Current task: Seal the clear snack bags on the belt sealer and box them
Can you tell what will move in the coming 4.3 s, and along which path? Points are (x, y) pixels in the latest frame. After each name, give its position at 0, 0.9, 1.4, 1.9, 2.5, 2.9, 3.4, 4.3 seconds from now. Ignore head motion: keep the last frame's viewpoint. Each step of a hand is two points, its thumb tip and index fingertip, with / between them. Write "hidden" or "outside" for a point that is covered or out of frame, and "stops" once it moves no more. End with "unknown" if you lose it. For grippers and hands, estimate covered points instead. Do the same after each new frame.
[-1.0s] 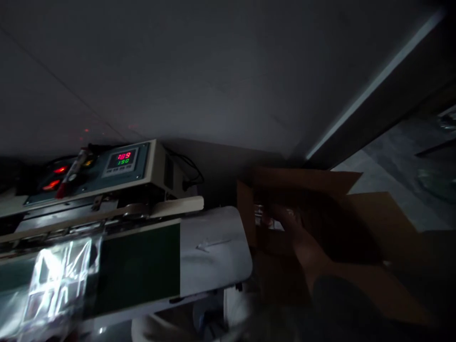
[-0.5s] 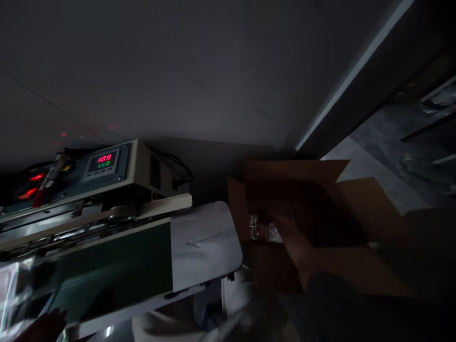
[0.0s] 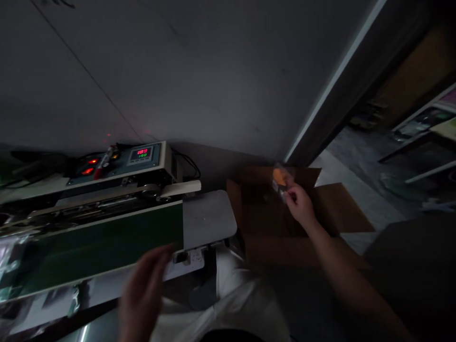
clear snack bag with orange pieces: (282, 182) (181, 259) (190, 250) (188, 241) (189, 234) (184, 235) (167, 242) (187, 246)
left hand: (169, 255)/(170, 248) (144, 239)/(158, 228) (158, 223)/(160, 225) (158, 208)/(162, 213) (165, 201)/(165, 208) (158, 205)/(158, 210) (142, 210)/(143, 215) (161, 207)/(161, 215)
right hand: (285, 192)/(287, 195) (186, 221)/(191, 214) (205, 218)/(202, 202) (204, 207)/(205, 192) (203, 200)/(205, 191) (197, 201)/(196, 192) (181, 206)/(183, 195) (202, 209)/(203, 196)

